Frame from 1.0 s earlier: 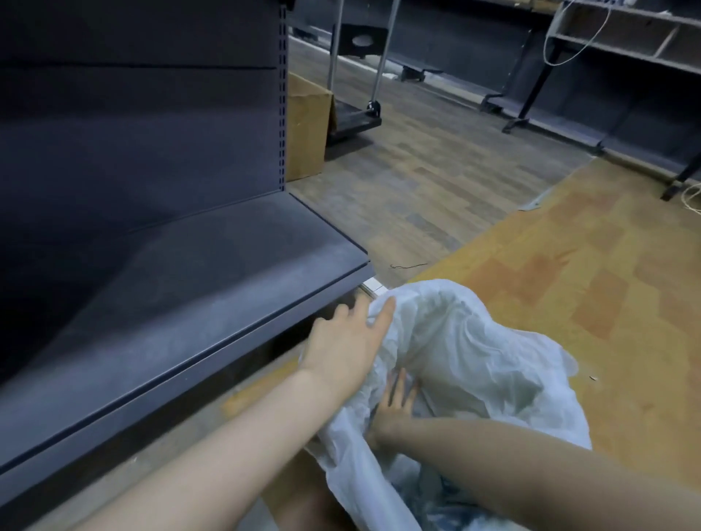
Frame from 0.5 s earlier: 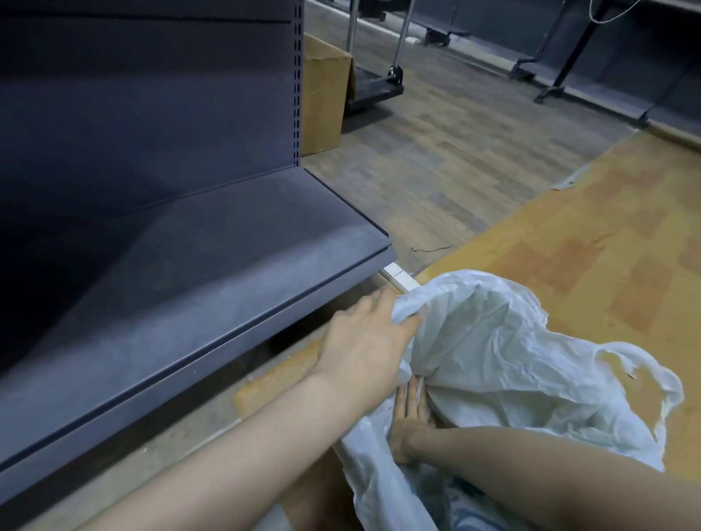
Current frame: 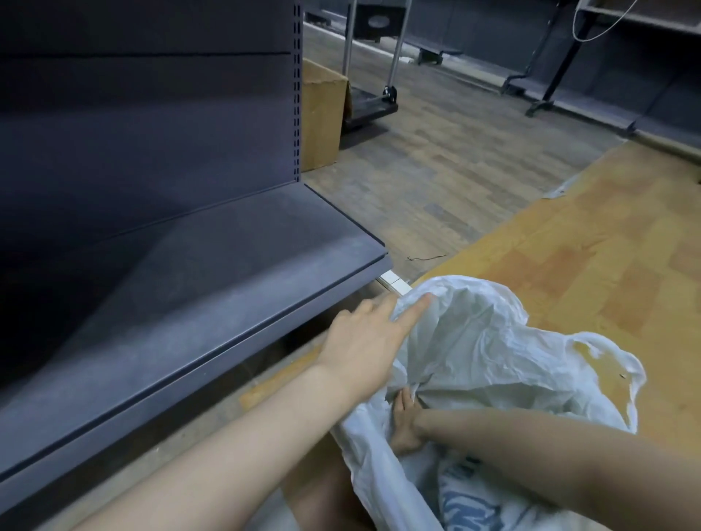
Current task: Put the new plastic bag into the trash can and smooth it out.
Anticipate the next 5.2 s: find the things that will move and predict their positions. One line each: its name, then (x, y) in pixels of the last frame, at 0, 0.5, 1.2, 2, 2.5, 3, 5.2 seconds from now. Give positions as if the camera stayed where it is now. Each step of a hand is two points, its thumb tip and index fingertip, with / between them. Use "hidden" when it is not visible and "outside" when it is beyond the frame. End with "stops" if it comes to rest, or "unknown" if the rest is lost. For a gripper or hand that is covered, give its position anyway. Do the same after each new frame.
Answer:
white plastic bag: (476, 389) (458, 423) (465, 421) (447, 367) (446, 371) (475, 377) (457, 373)
small trash can with cat logo: (466, 438) (456, 447) (458, 446) (438, 428) (439, 438) (460, 460) (452, 426)
left hand: (386, 336)/(428, 279) (394, 336)/(409, 272) (360, 324)/(412, 277) (368, 363)/(320, 295) (370, 361)/(315, 316) (438, 475)/(450, 432) (341, 343)/(319, 271)
right hand: (375, 460)/(400, 392) (506, 330)/(486, 275) (498, 309)/(514, 337) (547, 374)/(539, 367) (532, 346)/(540, 318) (592, 447)/(547, 419) unknown

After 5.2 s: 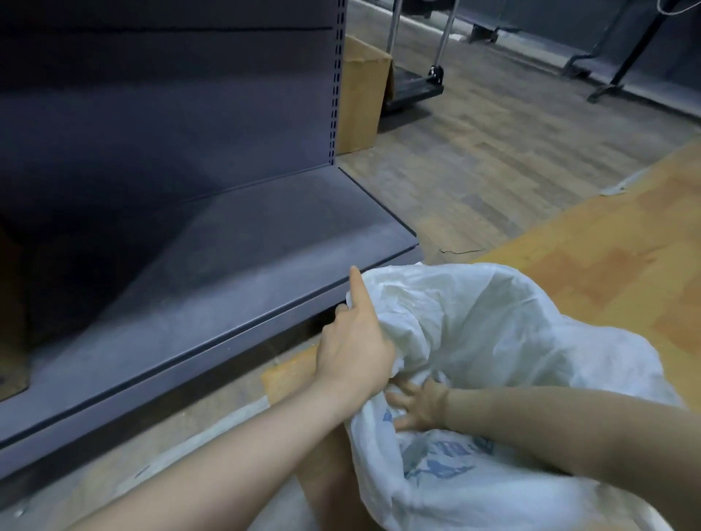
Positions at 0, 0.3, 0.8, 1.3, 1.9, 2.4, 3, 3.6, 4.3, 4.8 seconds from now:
white plastic bag: (482, 378) (483, 376) (485, 376) (472, 403) (463, 390) (468, 375) (476, 378) (486, 391) (478, 401) (480, 403)
small trash can with cat logo: (471, 432) (471, 430) (473, 424) (468, 432) (456, 434) (461, 441) (464, 449) (471, 467) (475, 474) (475, 474)
left hand: (361, 333)/(345, 258) (364, 333)/(344, 257) (360, 332)/(345, 257) (360, 332)/(346, 256) (360, 326)/(345, 262) (523, 528)/(494, 458) (461, 469)/(468, 454) (482, 529)/(443, 426) (456, 515)/(433, 407) (517, 450)/(465, 356)

